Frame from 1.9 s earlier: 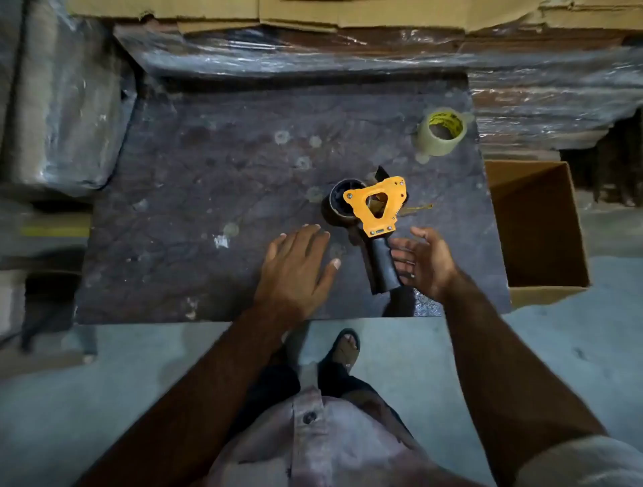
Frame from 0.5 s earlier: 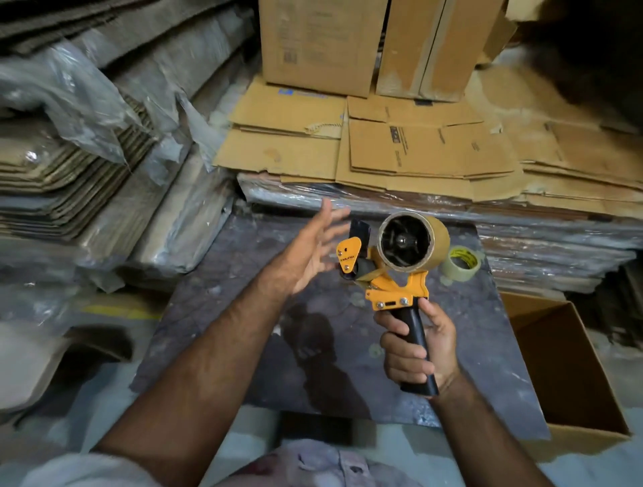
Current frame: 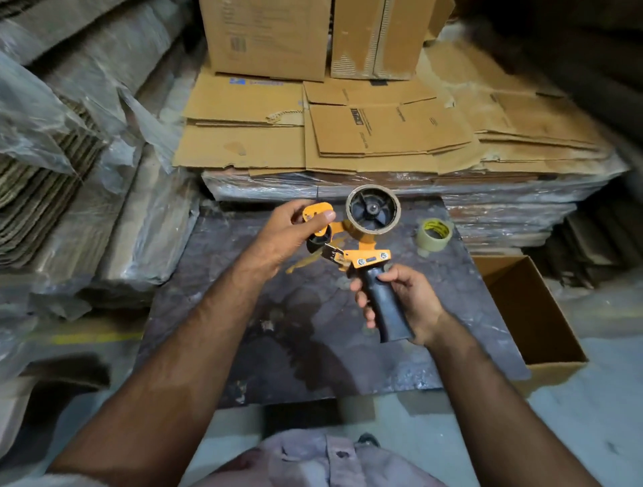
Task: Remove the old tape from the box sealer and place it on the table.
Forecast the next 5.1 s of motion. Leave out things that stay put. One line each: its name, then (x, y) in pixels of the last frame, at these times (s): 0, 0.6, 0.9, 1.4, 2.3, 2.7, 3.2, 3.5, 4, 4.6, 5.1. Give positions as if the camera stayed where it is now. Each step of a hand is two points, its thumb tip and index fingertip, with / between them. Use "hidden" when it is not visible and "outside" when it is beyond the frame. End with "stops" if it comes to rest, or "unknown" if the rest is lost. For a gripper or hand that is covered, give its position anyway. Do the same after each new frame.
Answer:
orange and black tape dispenser: (364, 258) (354, 254) (351, 263) (357, 278) (361, 259) (360, 265) (369, 287) (374, 305) (362, 322) stops
brown tape roll: (373, 212) (362, 220) (358, 229) (363, 240) (373, 221) (366, 219) (377, 248) (383, 277) (371, 290) stops
left hand: (332, 213)/(325, 208) (318, 247)/(302, 227) (303, 229)/(301, 229) (321, 217)/(303, 210) (344, 252)/(327, 259) (377, 227)/(350, 196) (357, 268)/(401, 228) (338, 285)/(338, 253) (322, 326)/(334, 298) (363, 283)/(362, 269) (361, 287)/(351, 291)
right hand: (377, 279)/(352, 290) (344, 272)/(347, 284) (347, 285)/(350, 296) (356, 299)/(358, 310) (355, 276)/(357, 288) (355, 288)/(358, 299) (365, 308)/(367, 320) (377, 318)/(373, 334) (366, 332)/(368, 341) (384, 293)/(393, 293) (376, 293)/(382, 305)

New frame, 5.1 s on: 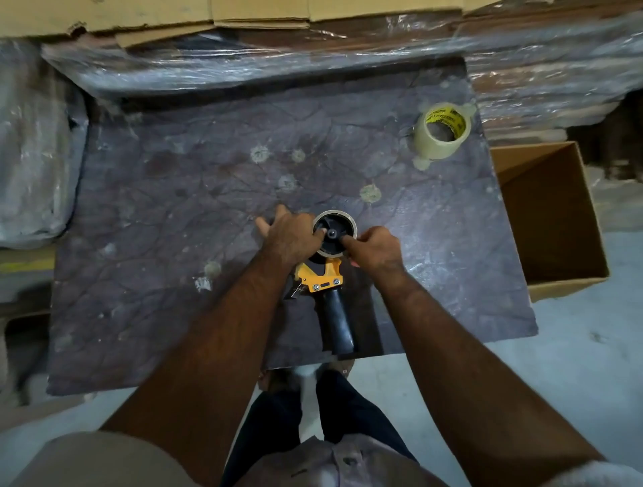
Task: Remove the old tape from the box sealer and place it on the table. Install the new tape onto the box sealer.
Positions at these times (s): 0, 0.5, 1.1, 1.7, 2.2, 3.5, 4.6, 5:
brown tape roll: (334, 234) (343, 235) (344, 197) (317, 188) (317, 211) (354, 130) stops
clear tape roll with yellow core: (442, 131) (442, 131) (442, 131) (442, 131) (442, 131) (450, 121) (188, 236) (183, 279)
left hand: (323, 228)/(311, 230) (334, 227)/(318, 227) (327, 222)/(316, 195) (252, 240)/(243, 192) (223, 258)/(227, 202) (372, 191)/(357, 139) (170, 227)/(157, 224) (184, 279)/(170, 236)
right hand: (343, 236)/(352, 250) (351, 240)/(362, 244) (348, 204)/(364, 213) (283, 250)/(328, 186) (230, 311)/(318, 198) (429, 170)/(441, 136) (235, 260)/(221, 237) (208, 296)/(217, 272)

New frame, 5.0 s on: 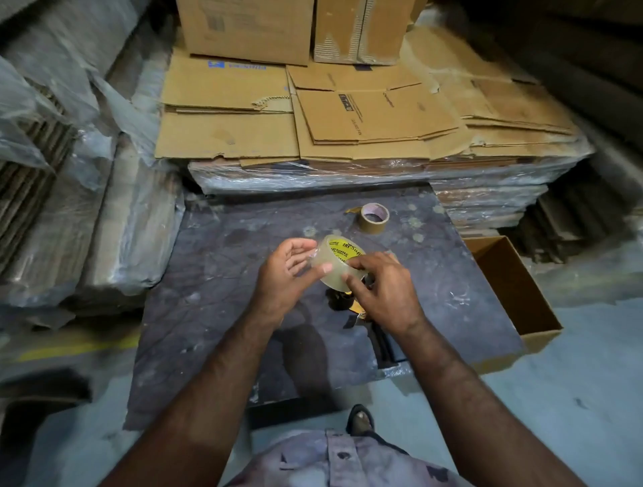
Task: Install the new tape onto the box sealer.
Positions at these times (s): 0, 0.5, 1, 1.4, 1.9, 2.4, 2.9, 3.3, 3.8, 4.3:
clear tape roll with yellow core: (340, 262) (384, 264) (396, 274) (400, 278) (394, 267) (384, 266) (382, 266) (381, 267) (380, 276) (387, 274)
left hand: (328, 270)/(315, 250) (371, 245)/(368, 246) (387, 252)/(376, 253) (364, 244)/(362, 256) (370, 261)/(368, 266) (365, 290)/(362, 268) (361, 295)/(362, 260) (363, 307)/(360, 263) (370, 305)/(359, 274) (366, 306)/(364, 270)
right hand: (347, 276)/(349, 265) (384, 260)/(395, 255) (390, 251)/(388, 255) (388, 260)/(392, 248) (388, 288)/(390, 249) (384, 292)/(380, 249) (379, 288)/(381, 247) (376, 290)/(383, 252) (375, 299)/(381, 262) (383, 291)/(393, 259)

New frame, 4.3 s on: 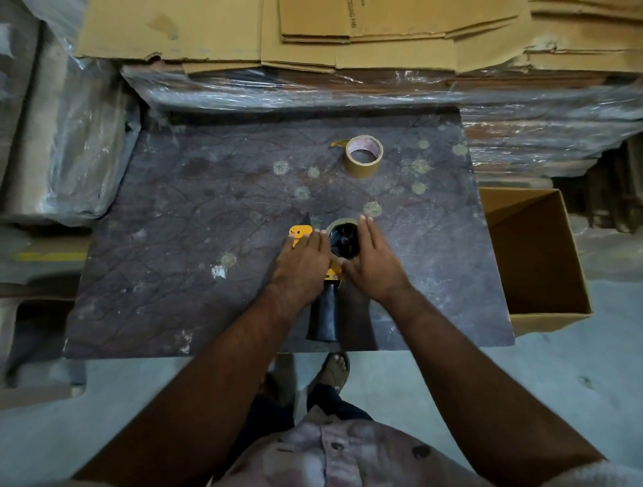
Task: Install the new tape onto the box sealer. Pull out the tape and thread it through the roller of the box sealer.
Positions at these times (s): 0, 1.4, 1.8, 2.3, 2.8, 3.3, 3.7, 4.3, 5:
orange and black tape dispenser: (328, 277) (296, 259) (240, 254) (225, 287) (249, 273) (333, 256) (342, 263) (341, 271) (357, 253)
clear tape roll with yellow core: (344, 239) (316, 220) (259, 197) (246, 236) (269, 219) (365, 210) (364, 217) (356, 212) (380, 209)
left hand: (315, 273)/(322, 229) (239, 254)/(242, 203) (169, 160)/(163, 170) (165, 206)/(154, 205) (193, 234)/(185, 186) (288, 233)/(290, 233) (313, 239)/(309, 241) (347, 251)/(311, 239) (319, 239)/(303, 238)
right hand: (339, 258)/(363, 218) (288, 278)/(279, 291) (231, 281)/(212, 288) (215, 324)/(188, 318) (241, 296)/(236, 312) (316, 280)/(316, 293) (327, 287)/(329, 303) (329, 297)/(333, 310) (345, 278)/(347, 291)

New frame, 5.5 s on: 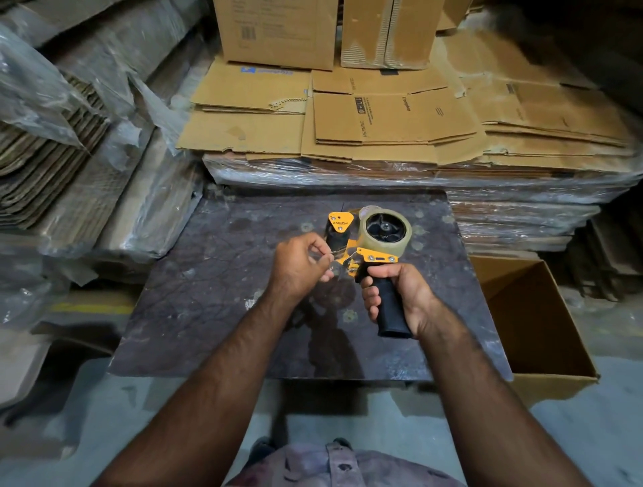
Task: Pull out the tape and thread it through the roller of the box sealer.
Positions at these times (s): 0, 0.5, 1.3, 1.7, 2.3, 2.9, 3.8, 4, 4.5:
orange and black tape dispenser: (373, 258) (377, 254) (397, 240) (395, 239) (395, 240) (379, 224) (348, 251) (349, 247) (310, 247)
clear tape roll with yellow core: (385, 233) (390, 229) (411, 214) (400, 206) (397, 205) (391, 193) (348, 197) (325, 213) (271, 260)
left hand: (326, 258)/(327, 258) (330, 252)/(332, 254) (325, 235)/(324, 232) (320, 196)/(320, 194) (342, 193)/(335, 185) (357, 243)/(332, 189) (287, 185)/(302, 201) (297, 178)/(309, 200) (297, 224)/(289, 241)
right hand: (365, 276)/(367, 284) (371, 271)/(373, 279) (390, 257)/(391, 264) (390, 257)/(392, 266) (389, 260)/(392, 268) (371, 243)/(373, 251) (344, 270)/(352, 281) (336, 259)/(345, 267) (304, 275)/(341, 271)

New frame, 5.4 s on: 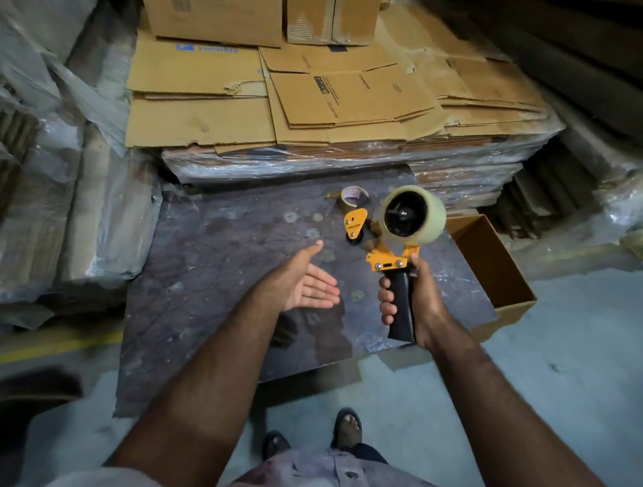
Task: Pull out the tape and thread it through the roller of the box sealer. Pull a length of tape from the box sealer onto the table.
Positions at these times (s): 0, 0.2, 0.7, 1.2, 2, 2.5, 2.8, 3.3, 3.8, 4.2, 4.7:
orange and black tape dispenser: (390, 260) (396, 266) (419, 268) (454, 276) (475, 333) (479, 348) (471, 340) (476, 353) (490, 377) (504, 397) (509, 316)
clear tape roll with yellow core: (412, 215) (421, 219) (437, 217) (464, 232) (485, 298) (476, 323) (467, 314) (473, 325) (499, 350) (516, 360) (534, 294)
left hand: (323, 244)/(334, 290) (343, 235)/(353, 282) (368, 245)/(367, 259) (392, 250)/(387, 246) (418, 270)/(415, 268) (437, 277)/(434, 274) (433, 270)/(425, 259) (445, 290)/(441, 277) (466, 311)/(440, 272) (461, 311)/(440, 272) (445, 274)/(432, 269)
right hand: (408, 253)/(386, 286) (414, 259)/(394, 292) (431, 256)/(419, 293) (453, 271)/(451, 297) (471, 352)/(476, 355) (475, 364)/(494, 376) (473, 352)/(485, 366) (479, 361)/(486, 372) (488, 389)/(493, 398) (493, 410)/(506, 419) (489, 323)/(503, 335)

